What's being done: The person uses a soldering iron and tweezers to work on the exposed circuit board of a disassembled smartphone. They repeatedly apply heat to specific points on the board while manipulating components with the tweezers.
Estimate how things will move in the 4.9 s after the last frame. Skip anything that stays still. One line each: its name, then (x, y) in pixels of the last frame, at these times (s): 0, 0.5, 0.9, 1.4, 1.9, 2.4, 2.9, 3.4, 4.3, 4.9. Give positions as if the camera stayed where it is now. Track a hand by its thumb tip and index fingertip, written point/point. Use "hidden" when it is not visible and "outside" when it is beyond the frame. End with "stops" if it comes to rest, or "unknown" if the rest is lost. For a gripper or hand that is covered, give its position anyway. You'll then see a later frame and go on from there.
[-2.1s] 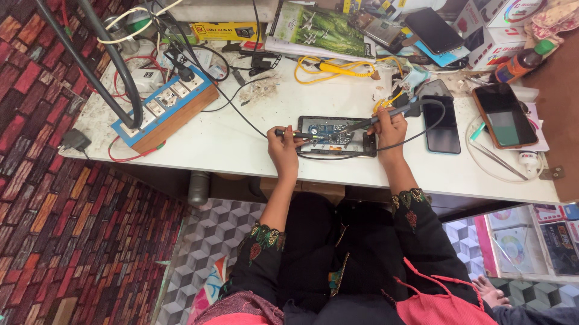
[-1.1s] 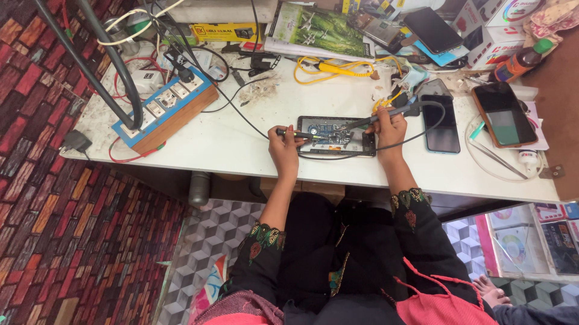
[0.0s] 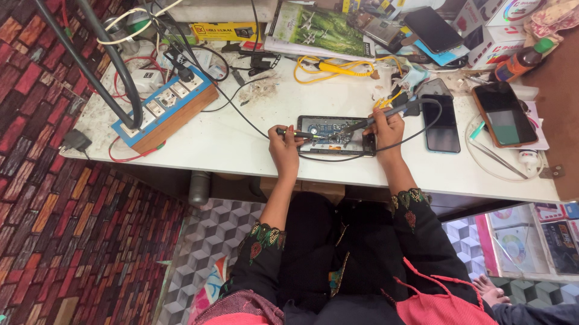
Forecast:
right hand: (377, 109)/(372, 117) (377, 109)/(372, 118) (379, 108)/(374, 116) (381, 107)/(376, 114) (382, 106)/(375, 114) (373, 109)/(369, 113) (372, 110)/(367, 114) (373, 110)/(370, 110) (369, 114)/(367, 111) (375, 108)/(371, 103)

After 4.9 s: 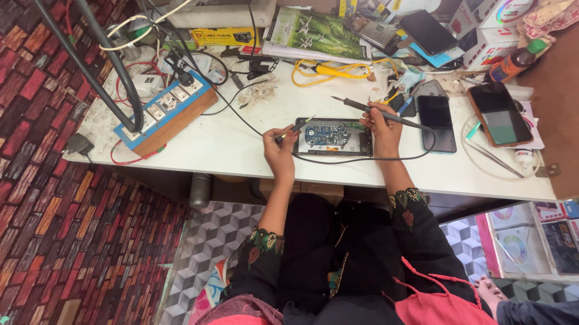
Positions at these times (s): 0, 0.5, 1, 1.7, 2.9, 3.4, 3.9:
black fine-tipped tweezer tool: (295, 128) (320, 146) (328, 139) (326, 155) (320, 167) (292, 127) (293, 126)
left hand: (290, 130)/(283, 130) (319, 149)/(322, 142) (322, 149)/(326, 142) (318, 176)/(325, 164) (311, 184)/(316, 174) (284, 130)/(281, 126) (282, 125)/(279, 125)

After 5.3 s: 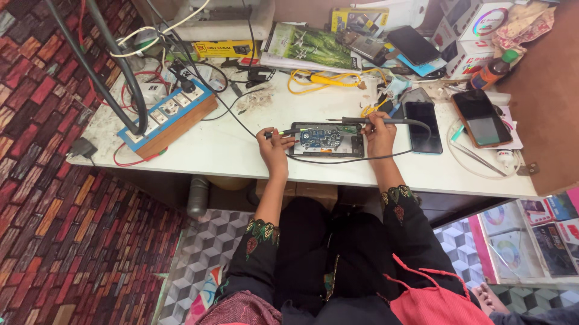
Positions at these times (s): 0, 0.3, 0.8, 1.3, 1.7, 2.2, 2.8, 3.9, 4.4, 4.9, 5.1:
right hand: (373, 116)/(372, 115) (372, 117)/(371, 116) (370, 117)/(370, 118) (366, 121)/(364, 121) (361, 122)/(359, 123) (357, 123)/(355, 124) stops

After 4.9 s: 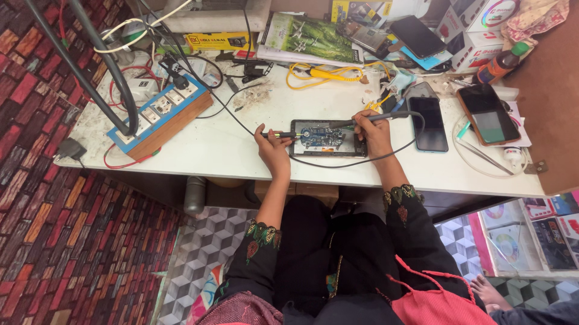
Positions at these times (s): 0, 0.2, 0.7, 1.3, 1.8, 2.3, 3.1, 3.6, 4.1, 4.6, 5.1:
grey soldering iron: (369, 119) (369, 119) (366, 120) (366, 120) (365, 120) (366, 120) (363, 117) (365, 115) (361, 115) (356, 120) (357, 120)
black fine-tipped tweezer tool: (284, 135) (284, 134) (284, 135) (284, 134) (284, 135) (284, 134) (286, 129) (308, 118) (307, 116) (304, 114) (299, 114)
left hand: (270, 131)/(267, 125) (270, 132)/(267, 124) (271, 132)/(267, 125) (271, 132)/(267, 125) (271, 132)/(267, 125) (271, 131)/(267, 125) (278, 130)/(275, 131) (307, 126)/(303, 126) (304, 125)/(300, 122) (300, 123)/(296, 121) (295, 122)/(292, 120)
right hand: (358, 116)/(355, 119) (357, 117)/(354, 120) (354, 118)/(354, 121) (352, 118)/(353, 122) (353, 118)/(353, 122) (353, 119)/(353, 122) (359, 114)/(357, 113) (357, 114)/(356, 110) (353, 117)/(353, 112) (349, 124)/(346, 119) (347, 124)/(344, 119)

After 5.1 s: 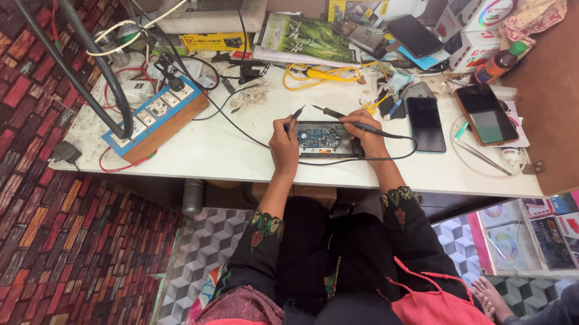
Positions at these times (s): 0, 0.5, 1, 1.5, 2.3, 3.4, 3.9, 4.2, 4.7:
grey soldering iron: (354, 122) (352, 124) (352, 124) (363, 116) (365, 113) stops
left hand: (293, 124)/(289, 122) (296, 124)/(292, 121) (293, 123)/(289, 122) (304, 125)/(299, 127) (303, 125)/(302, 122) (300, 126)/(302, 118) (295, 123)/(294, 113) stops
right hand: (344, 126)/(341, 121) (341, 129)/(338, 125) (342, 128)/(339, 124) (354, 116)/(353, 109) (363, 111)/(360, 106) (369, 108)/(364, 106) (369, 108)/(363, 108) (369, 108)/(369, 112) (367, 113)/(369, 111)

